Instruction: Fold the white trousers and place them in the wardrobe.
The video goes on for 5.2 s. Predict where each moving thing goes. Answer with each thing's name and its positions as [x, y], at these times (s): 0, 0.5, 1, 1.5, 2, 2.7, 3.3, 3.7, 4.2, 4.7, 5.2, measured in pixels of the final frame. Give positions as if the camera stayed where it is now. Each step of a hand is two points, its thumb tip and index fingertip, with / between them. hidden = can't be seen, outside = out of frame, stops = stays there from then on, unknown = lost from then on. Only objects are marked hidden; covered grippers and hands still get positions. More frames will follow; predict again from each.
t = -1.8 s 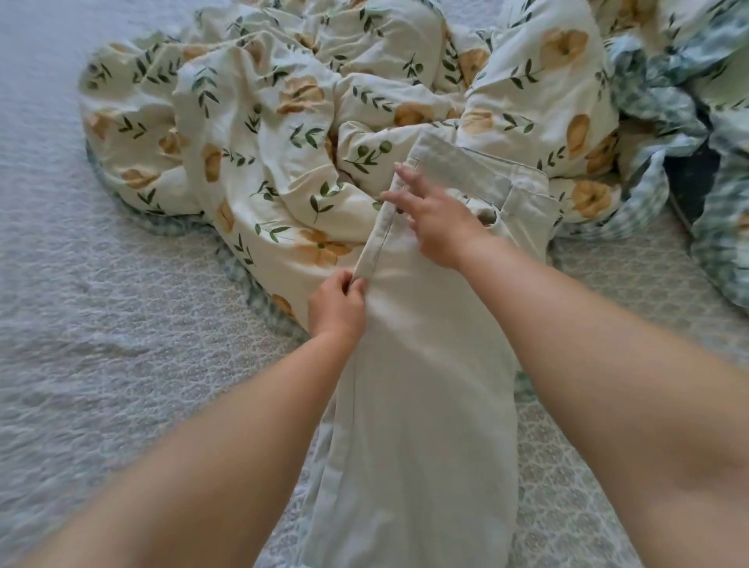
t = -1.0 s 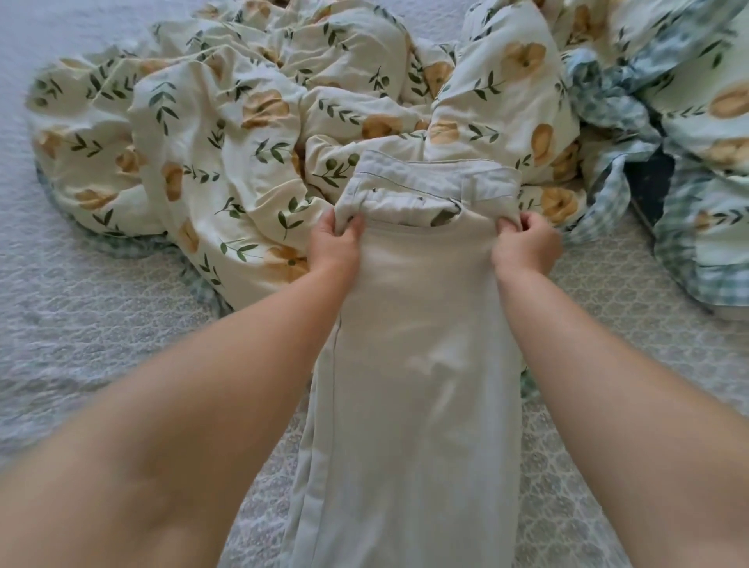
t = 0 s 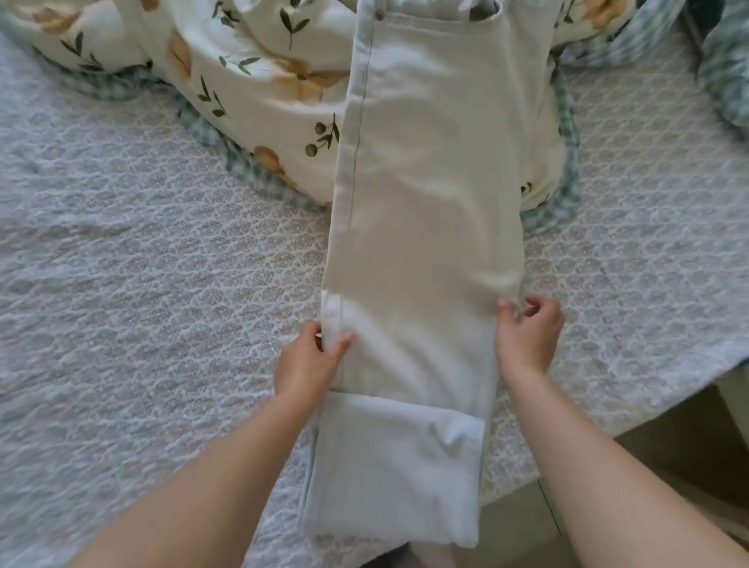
white trousers: [419, 263] [414, 316] [414, 329] [415, 332] [423, 302] [424, 300] [423, 299] [422, 293] [429, 286] [427, 279] [422, 272]
left hand: [348, 330]/[333, 334] [330, 391]/[310, 374] [350, 467]/[357, 410] [315, 484]/[345, 419] [357, 410]/[343, 414] [330, 419]/[328, 405] [329, 380]/[322, 390] [332, 373]/[331, 383] [329, 378]/[316, 385] [329, 377]/[323, 373] [322, 398]/[307, 394]
right hand: [505, 298]/[529, 298] [451, 431]/[469, 432] [403, 532]/[424, 438] [480, 509]/[445, 444] [454, 464]/[470, 409] [475, 432]/[473, 446] [491, 418]/[504, 400] [451, 447]/[470, 451] [516, 479]/[491, 470] [482, 430]/[484, 426] [489, 441]/[487, 436]

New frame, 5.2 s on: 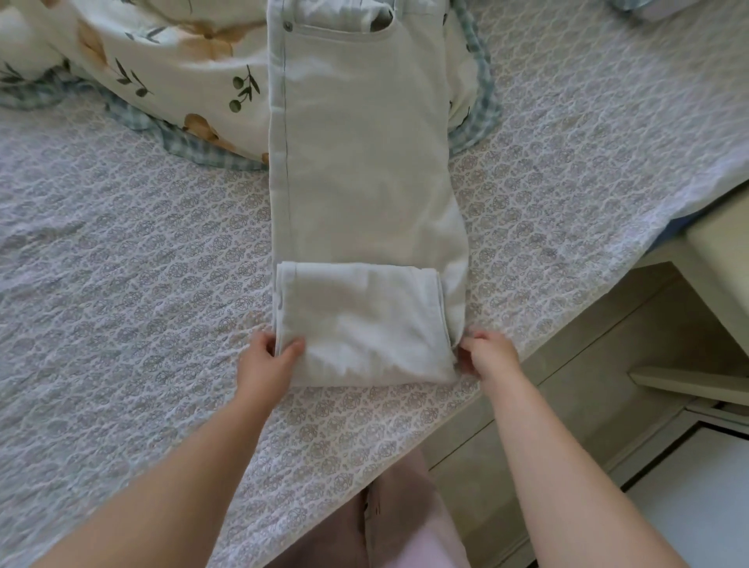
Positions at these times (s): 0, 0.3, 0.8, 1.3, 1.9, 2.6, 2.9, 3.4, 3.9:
white trousers: [365, 199] [365, 193] [359, 184] [358, 186] [366, 195] [372, 211] stops
left hand: [300, 336]/[286, 337] [349, 308]/[348, 281] [407, 258]/[404, 268] [405, 254]/[406, 264] [453, 319]/[450, 277] [302, 283]/[282, 263] [315, 305]/[320, 265] [311, 278]/[277, 248] [291, 329]/[312, 274]
right hand: [463, 342]/[460, 337] [457, 287]/[449, 290] [424, 277]/[410, 279] [471, 223]/[462, 223] [448, 271]/[439, 256] [435, 301]/[445, 308] [419, 311]/[438, 278] [425, 280]/[433, 250] [482, 317]/[427, 276]

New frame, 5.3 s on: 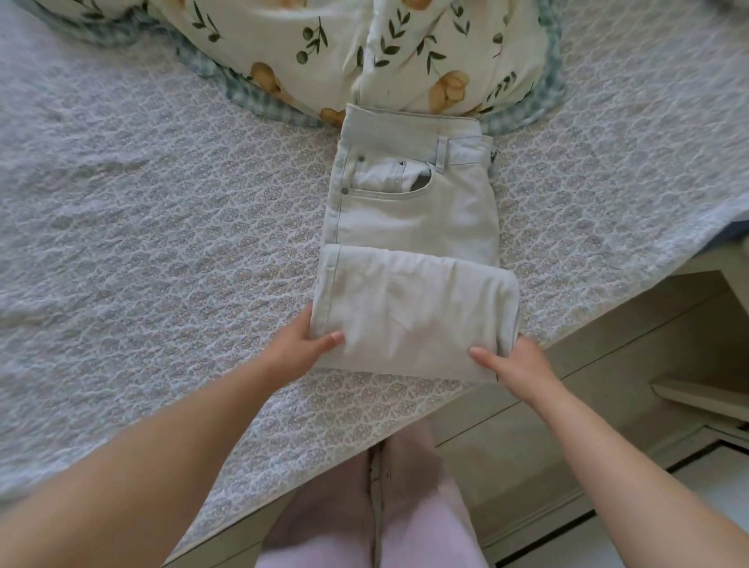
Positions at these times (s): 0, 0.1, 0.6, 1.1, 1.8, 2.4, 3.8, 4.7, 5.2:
white trousers: [413, 258] [414, 259] [415, 255] [414, 248] [413, 252] [425, 213] [420, 222] [558, 228] hidden
left hand: [343, 332]/[333, 301] [344, 326]/[333, 301] [315, 309]/[314, 327] [359, 257]/[342, 227] [326, 308]/[354, 257] [358, 227]/[337, 224] [360, 197]/[304, 190] [485, 99]/[434, 165] unknown
right hand: [469, 352]/[475, 337] [473, 342]/[479, 335] [498, 295]/[500, 296] [468, 268]/[473, 239] [500, 305]/[463, 267] [481, 230]/[490, 238] [468, 192]/[522, 166] [738, 192]/[634, 238] unknown

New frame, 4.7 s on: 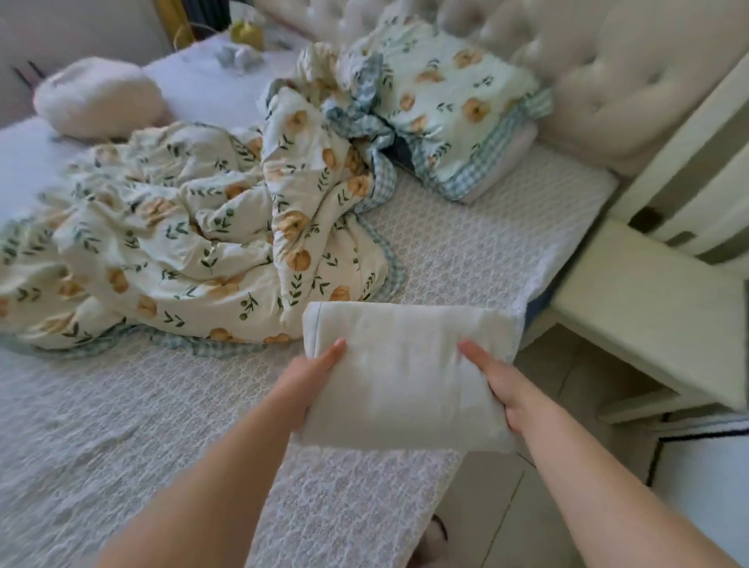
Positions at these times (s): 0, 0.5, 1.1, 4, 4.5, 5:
white trousers: [407, 375] outside outside hidden hidden hidden
left hand: [348, 338]/[341, 364] [665, 327]/[565, 356] outside unknown
right hand: [454, 340]/[447, 360] outside unknown

